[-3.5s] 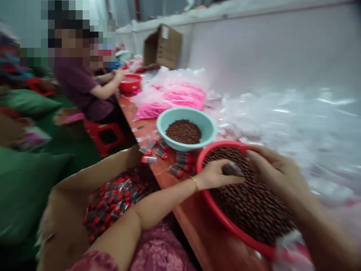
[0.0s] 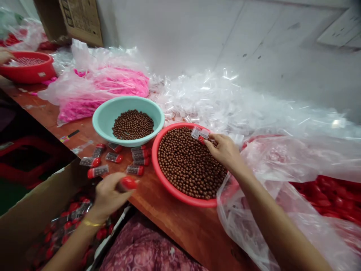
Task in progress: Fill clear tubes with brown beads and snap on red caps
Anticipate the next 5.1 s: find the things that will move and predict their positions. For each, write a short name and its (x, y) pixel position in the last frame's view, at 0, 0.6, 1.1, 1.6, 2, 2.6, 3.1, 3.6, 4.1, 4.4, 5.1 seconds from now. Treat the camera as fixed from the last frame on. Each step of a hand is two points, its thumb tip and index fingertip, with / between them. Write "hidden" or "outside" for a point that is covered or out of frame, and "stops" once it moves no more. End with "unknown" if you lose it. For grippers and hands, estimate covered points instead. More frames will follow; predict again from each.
clear plastic tube: (120, 186) (133, 170) stops
red cap: (129, 183) (141, 170) stops
clear plastic tube: (196, 133) (183, 145) (183, 152) (190, 152) (198, 153) (196, 156) (189, 163) (189, 163) (189, 173) (190, 176) (184, 177)
red cap: (202, 139) (202, 140) (202, 140) (208, 135) (221, 146) (207, 150) (196, 158) (195, 160) (197, 174) (198, 178) (191, 176)
left hand: (134, 184)/(128, 185) (123, 174)/(123, 167) (182, 155)/(181, 152) (188, 157)/(189, 160) (200, 157)/(202, 151) (199, 162)/(200, 156) (194, 169)/(194, 163) (195, 170)/(192, 166) (191, 180)/(191, 174) (193, 182)/(193, 175) (189, 181)/(182, 176)
right hand: (202, 140)/(203, 138) (184, 144)/(184, 141) (200, 144)/(200, 146) (209, 140)/(205, 138) (223, 145)/(217, 148) (212, 153)/(203, 147) (200, 165)/(193, 152) (199, 161)/(191, 158) (196, 144)/(183, 134) (196, 142)/(176, 140) (207, 146)/(184, 137)

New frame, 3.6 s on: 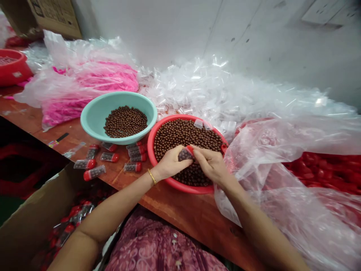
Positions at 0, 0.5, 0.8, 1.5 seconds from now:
clear plastic tube: (184, 154) (186, 164) (186, 167) (180, 168)
red cap: (190, 151) (193, 164) (194, 167) (187, 166)
left hand: (191, 160)/(188, 157) (188, 170)/(188, 165) (190, 172)/(190, 165) (186, 171)/(179, 168)
right hand: (194, 151)/(186, 150) (189, 135)/(177, 127) (189, 133)/(170, 133) (200, 136)/(177, 129)

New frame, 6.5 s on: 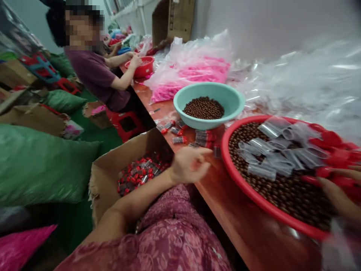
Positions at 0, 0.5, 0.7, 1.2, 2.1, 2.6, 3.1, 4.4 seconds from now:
clear plastic tube: (262, 172) (262, 172) (262, 172) (251, 166) (262, 165) (290, 173) (298, 155) (276, 166)
red cap: hidden (299, 170) (310, 173) (343, 182) outside outside outside (295, 164)

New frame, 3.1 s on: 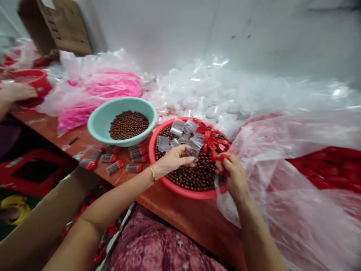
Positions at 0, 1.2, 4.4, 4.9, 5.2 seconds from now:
clear plastic tube: (192, 154) (187, 165) hidden hidden hidden
red cap: (224, 158) (193, 161) hidden hidden hidden
clear plastic tube: hidden hidden (177, 172) (178, 162) (183, 160)
left hand: (198, 159)/(195, 153) (195, 171)/(191, 166) (174, 175)/(185, 166) (177, 164)/(176, 166) (188, 164)/(188, 167)
right hand: (220, 158)/(215, 157) (196, 164)/(190, 169) unknown

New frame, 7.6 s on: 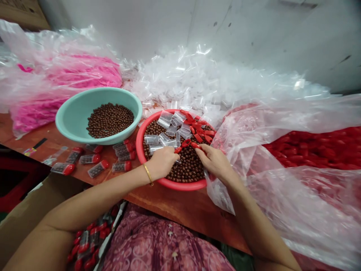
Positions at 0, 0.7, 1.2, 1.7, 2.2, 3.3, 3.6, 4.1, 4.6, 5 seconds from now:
clear plastic tube: (177, 160) (181, 144) (179, 152) (182, 155) (176, 154) (154, 159) (148, 161) hidden hidden hidden
red cap: (195, 145) (200, 137) (198, 137) (189, 150) (182, 149) (182, 170) (158, 159) (139, 144) hidden hidden
red cap: hidden hidden hidden hidden hidden hidden (172, 156) (172, 156) (202, 151) (207, 152)
left hand: (175, 159)/(177, 163) (185, 152)/(182, 143) (187, 157)/(184, 151) (187, 162)/(184, 152) (185, 160)/(182, 154) (183, 177)/(183, 170) (157, 164)/(155, 163) (143, 144)/(141, 141) (178, 150)/(176, 150) (186, 150)/(186, 151)
right hand: (196, 149)/(196, 155) (201, 140)/(196, 143) (200, 133)/(196, 138) (190, 155)/(188, 152) (190, 155)/(182, 145) (178, 148)/(170, 132) (198, 139)/(185, 133) (175, 150)/(182, 148) (206, 142)/(210, 143) (209, 141)/(212, 142)

